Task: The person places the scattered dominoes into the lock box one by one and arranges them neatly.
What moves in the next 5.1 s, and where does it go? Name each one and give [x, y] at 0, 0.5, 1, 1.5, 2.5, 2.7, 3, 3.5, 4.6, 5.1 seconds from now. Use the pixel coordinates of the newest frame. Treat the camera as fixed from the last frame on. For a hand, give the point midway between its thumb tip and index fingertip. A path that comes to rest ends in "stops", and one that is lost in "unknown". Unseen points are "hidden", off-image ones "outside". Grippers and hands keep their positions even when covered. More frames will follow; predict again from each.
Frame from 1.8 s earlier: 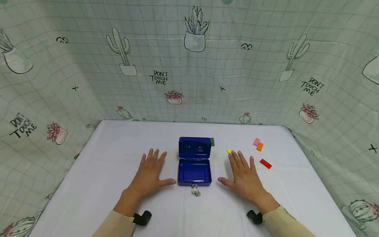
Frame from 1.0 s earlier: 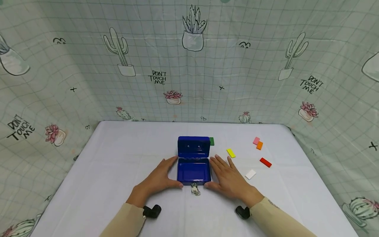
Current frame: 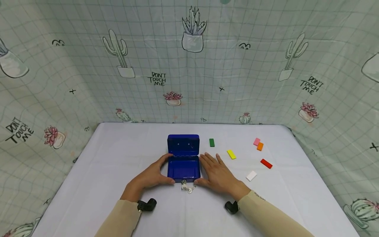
white domino: [252, 176] [252, 176] [252, 176] [252, 176] [251, 176] [251, 175] [250, 175] [245, 171] [220, 161] [207, 160]
right hand: [198, 168] [206, 168] [234, 169] [251, 173] [254, 178] [253, 178] [252, 176] [247, 171] [223, 160] [210, 159]

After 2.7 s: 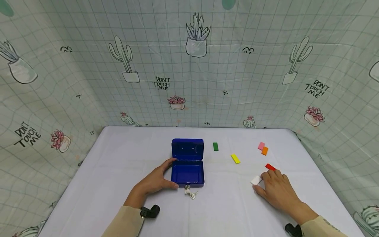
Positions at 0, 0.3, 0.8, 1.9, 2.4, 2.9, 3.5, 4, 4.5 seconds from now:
white domino: [256, 180] [254, 179] [249, 176] [224, 165] [211, 164] [194, 166] [184, 168] [179, 170] [176, 171]
right hand: [258, 183] [257, 180] [252, 176] [227, 164] [214, 163] [197, 165] [188, 168] [182, 169] [180, 170]

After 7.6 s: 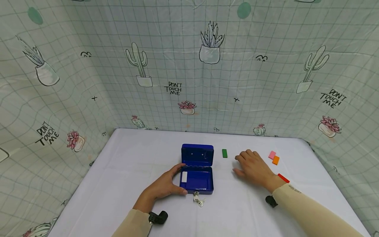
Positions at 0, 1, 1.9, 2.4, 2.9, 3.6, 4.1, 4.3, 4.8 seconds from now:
right hand: [236, 163] [244, 166] [252, 172] [251, 172] [250, 171] [249, 170] [249, 170] stops

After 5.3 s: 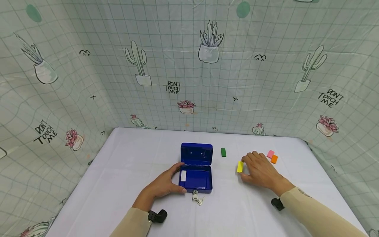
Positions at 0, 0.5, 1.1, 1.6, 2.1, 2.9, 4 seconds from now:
yellow domino: [240, 167] [233, 166] [224, 167] [214, 169] [202, 171] [191, 175] [189, 175]
right hand: [242, 166] [235, 166] [226, 166] [217, 168] [205, 170] [194, 174] [192, 175]

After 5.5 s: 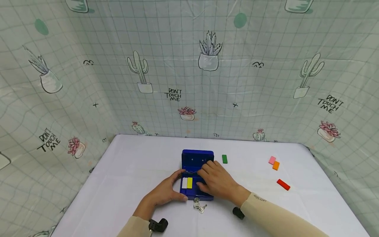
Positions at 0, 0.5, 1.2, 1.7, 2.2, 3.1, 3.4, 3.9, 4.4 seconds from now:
right hand: [200, 177] [221, 163] [227, 156] [226, 157] [227, 158] [226, 159] [227, 159] [228, 161] [228, 163]

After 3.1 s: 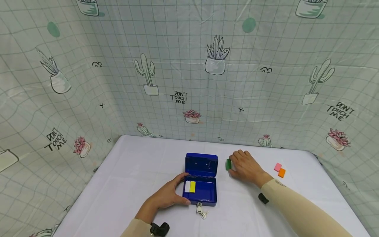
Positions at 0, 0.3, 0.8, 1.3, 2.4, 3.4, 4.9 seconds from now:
green domino: [229, 165] [229, 165] [230, 166] [230, 169] [216, 180] [199, 186] [198, 187]
right hand: [231, 164] [231, 164] [232, 165] [233, 168] [218, 179] [202, 185] [201, 187]

